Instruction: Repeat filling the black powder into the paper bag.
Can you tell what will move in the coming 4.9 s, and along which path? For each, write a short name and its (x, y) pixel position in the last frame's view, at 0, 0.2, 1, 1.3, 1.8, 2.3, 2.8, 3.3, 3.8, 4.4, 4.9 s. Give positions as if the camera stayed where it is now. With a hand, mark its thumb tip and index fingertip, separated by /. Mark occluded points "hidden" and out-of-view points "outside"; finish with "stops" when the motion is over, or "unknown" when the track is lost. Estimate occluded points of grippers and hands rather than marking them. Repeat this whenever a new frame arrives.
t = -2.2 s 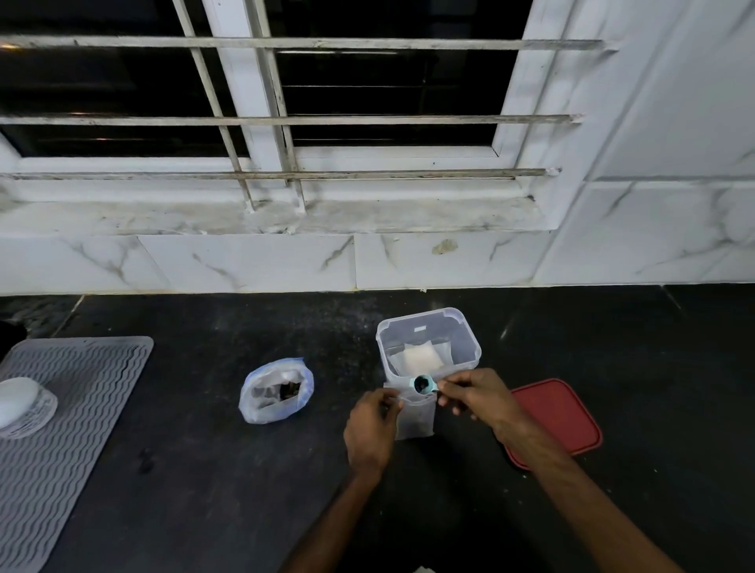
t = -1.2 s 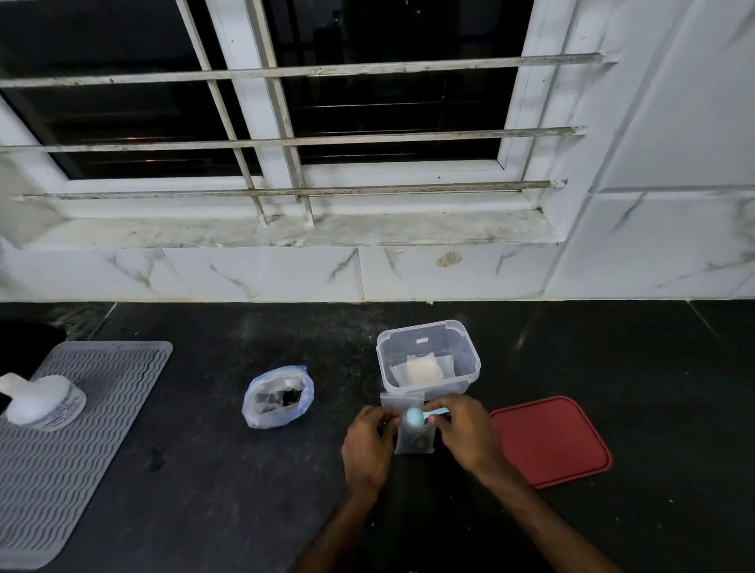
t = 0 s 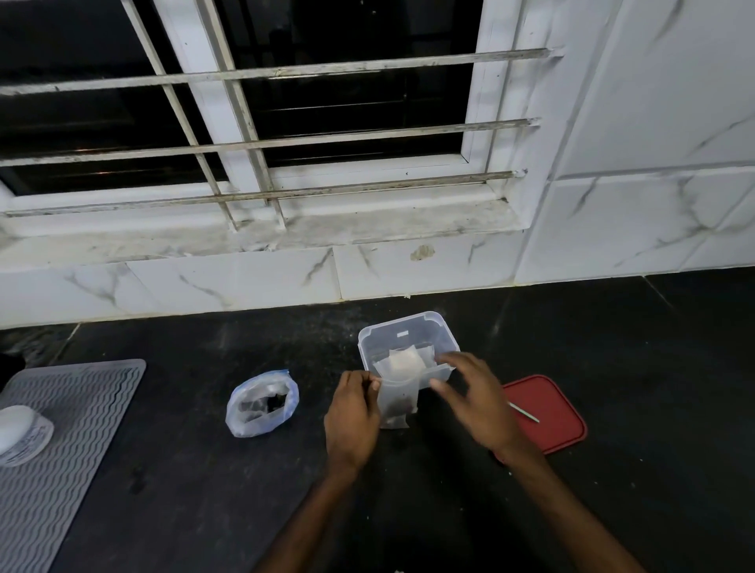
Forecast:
small translucent pouch: (398, 396) (389, 401) (367, 397) (372, 392) (384, 409) (393, 416) stops
small translucent pouch: hidden hidden hidden hidden hidden hidden (380, 368) (384, 357) (373, 356) (363, 354) (365, 365)
left hand: (374, 381)/(376, 384) (368, 385)/(371, 387) (346, 385)/(352, 388) (352, 382)/(355, 383) (365, 399)/(363, 403) (368, 396)/(366, 392) (313, 375)/(314, 370) (378, 346)/(375, 369) (360, 348)/(351, 363) (354, 345)/(352, 360) (358, 350)/(353, 367)
right hand: (432, 382)/(433, 360) (386, 392)/(387, 378) (369, 388)/(375, 384) (373, 383)/(381, 383) (394, 392)/(400, 393) (404, 356)/(408, 359) (377, 371)/(386, 358) (385, 345)/(397, 356) (380, 337)/(390, 322) (380, 355)/(361, 349) (375, 371)/(361, 350)

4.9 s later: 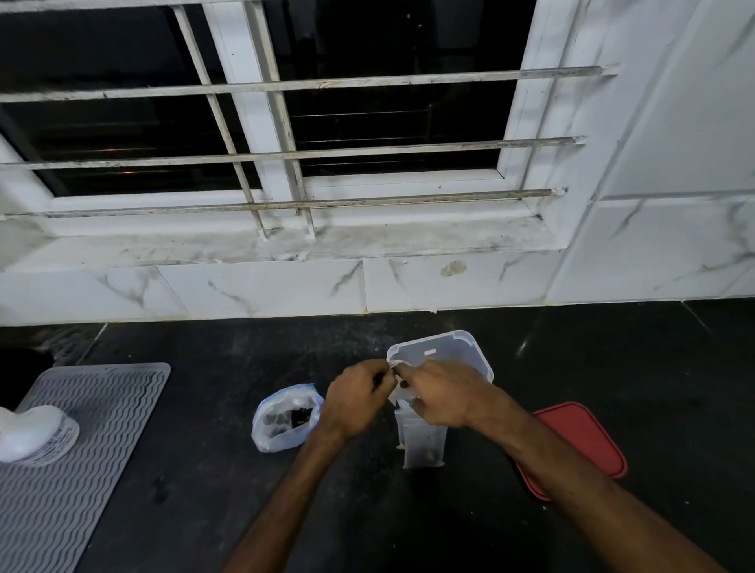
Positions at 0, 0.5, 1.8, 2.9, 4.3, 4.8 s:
small teal measuring spoon: hidden hidden (539, 434) (294, 420) (283, 412) (283, 412)
small translucent pouch: (401, 388) (388, 363) (419, 459) stops
left hand: (394, 372)/(390, 390) (405, 386)/(382, 335) (440, 454)/(397, 442) (270, 428)/(275, 429) (261, 410)/(263, 408) (269, 404)/(264, 413)
right hand: (411, 395)/(396, 371) (422, 391)/(386, 365) (546, 442)/(556, 436) (305, 422)/(311, 410) (296, 415)/(295, 436) (294, 415)/(290, 425)

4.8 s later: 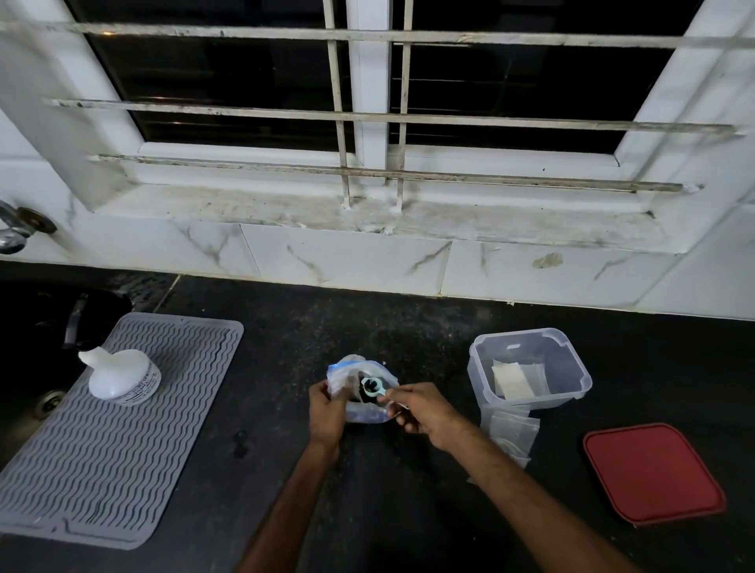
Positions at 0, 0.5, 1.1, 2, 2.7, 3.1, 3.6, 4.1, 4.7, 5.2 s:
small teal measuring spoon: (380, 391) (497, 412) (525, 454) (533, 449) (379, 438) (376, 396) (366, 411) (343, 410) (386, 406) (387, 403)
blue-rimmed plastic bag of black powder: (360, 390) (342, 414) (342, 414) (342, 414) (342, 414) (351, 403) (344, 405) (335, 413) (366, 404) (365, 396)
left hand: (356, 379)/(343, 386) (466, 454)/(438, 423) (510, 484)/(504, 455) (514, 479)/(502, 449) (349, 430)/(321, 451) (330, 408)/(320, 399) (323, 407)/(321, 383) (329, 429)/(321, 423) (355, 409)/(355, 405) (351, 404)/(350, 400)
right hand: (386, 395)/(379, 404) (511, 415)/(501, 426) (536, 455)/(534, 466) (538, 455)/(536, 448) (382, 436)/(376, 430) (386, 397)/(384, 392) (379, 426)/(379, 411) (353, 422)/(357, 403) (395, 407)/(396, 405) (401, 408)/(395, 416)

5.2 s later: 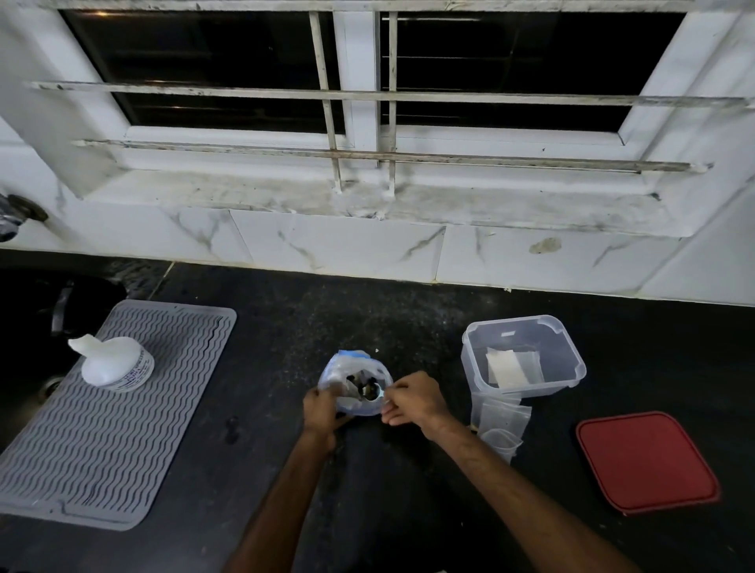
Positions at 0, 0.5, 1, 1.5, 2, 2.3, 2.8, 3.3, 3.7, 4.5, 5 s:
small teal measuring spoon: (376, 391) (379, 384) (401, 398) (530, 432) (515, 450) (524, 437) (435, 416) (370, 383) (365, 385) (371, 396) (381, 393)
blue-rimmed plastic bag of black powder: (355, 384) (355, 386) (362, 407) (362, 407) (362, 407) (362, 407) (362, 407) (349, 391) (340, 387) (348, 393) (347, 393)
left hand: (341, 392)/(341, 388) (345, 398)/(341, 401) (334, 411)/(287, 408) (505, 482)/(491, 447) (508, 474)/(489, 443) (506, 474)/(487, 441) (384, 444)/(353, 449) (334, 388)/(334, 382) (325, 388)/(326, 382) (336, 386)/(344, 374) (337, 387)/(327, 384)
right hand: (390, 396)/(384, 404) (386, 388)/(384, 401) (408, 403)/(402, 407) (543, 435)/(538, 443) (532, 454)/(518, 449) (532, 444)/(529, 438) (441, 418)/(437, 413) (381, 381)/(376, 384) (375, 385)/(375, 382) (384, 402)/(374, 410) (389, 401)/(387, 399)

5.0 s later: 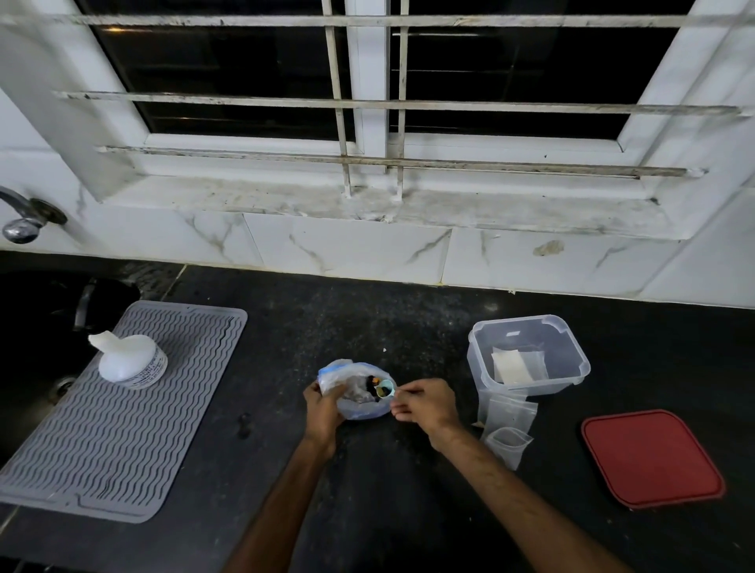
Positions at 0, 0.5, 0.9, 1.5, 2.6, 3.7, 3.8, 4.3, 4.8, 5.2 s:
small teal measuring spoon: (390, 389) (381, 389) (390, 410) (389, 418) (524, 440) (526, 433) (544, 421) (637, 441) (646, 442) (646, 442)
blue-rimmed plastic bag of black powder: (356, 390) (356, 391) (346, 402) (357, 403) (339, 421) stops
small translucent pouch: (506, 447) (506, 447) (506, 447) (506, 447) (508, 457) (507, 452) (506, 446) (505, 403) (512, 401) (518, 418)
left hand: (347, 383)/(337, 382) (345, 398)/(350, 383) (345, 402)/(320, 384) (368, 405)/(321, 384) (488, 454)/(496, 441) (490, 444)/(495, 440) (486, 439)/(492, 436) (477, 393)/(483, 397) (481, 392)/(486, 399) (495, 388)/(502, 393)
right hand: (399, 396)/(396, 395) (389, 394)/(385, 403) (396, 414)/(394, 416) (395, 416)/(392, 418) (536, 447)/(532, 445) (534, 439)/(529, 428) (553, 425)/(549, 419) (650, 449)/(661, 443) (530, 424)/(525, 436) (527, 404)/(529, 405)

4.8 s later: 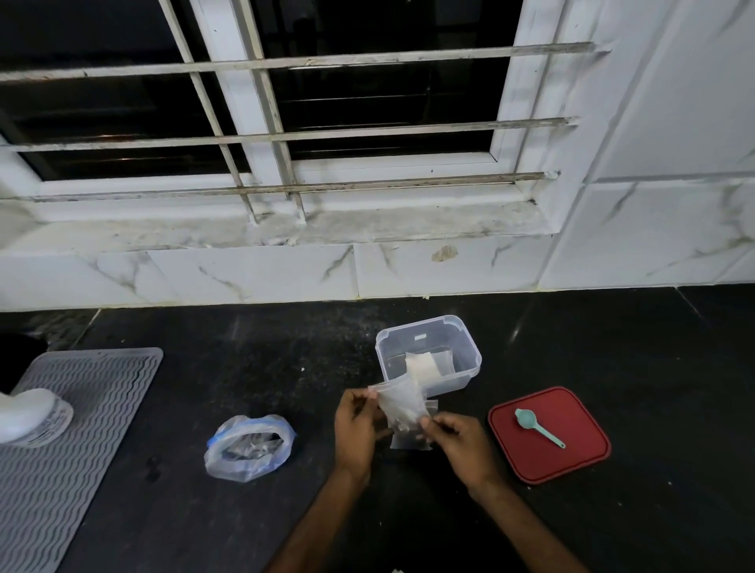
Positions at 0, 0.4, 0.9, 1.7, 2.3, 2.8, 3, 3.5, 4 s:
small translucent pouch: (401, 402) (403, 417) (412, 419) (411, 423) (412, 443) stops
small translucent pouch: hidden hidden hidden hidden (441, 361) (441, 361) (432, 355) (411, 340) (379, 380)
left hand: (374, 397)/(378, 403) (383, 391)/(389, 395) (405, 398)/(406, 399) (394, 403)/(395, 408) (394, 424)/(395, 425) (378, 417)/(379, 403) (363, 399)/(360, 384) (353, 380)/(350, 368) (366, 345)/(376, 354)
right hand: (420, 420)/(417, 433) (412, 402)/(415, 402) (418, 402)/(421, 392) (415, 404)/(420, 405) (423, 421)/(426, 423) (445, 341)/(441, 340) (436, 348)/(434, 338) (440, 326)/(441, 303) (415, 389)/(405, 364)

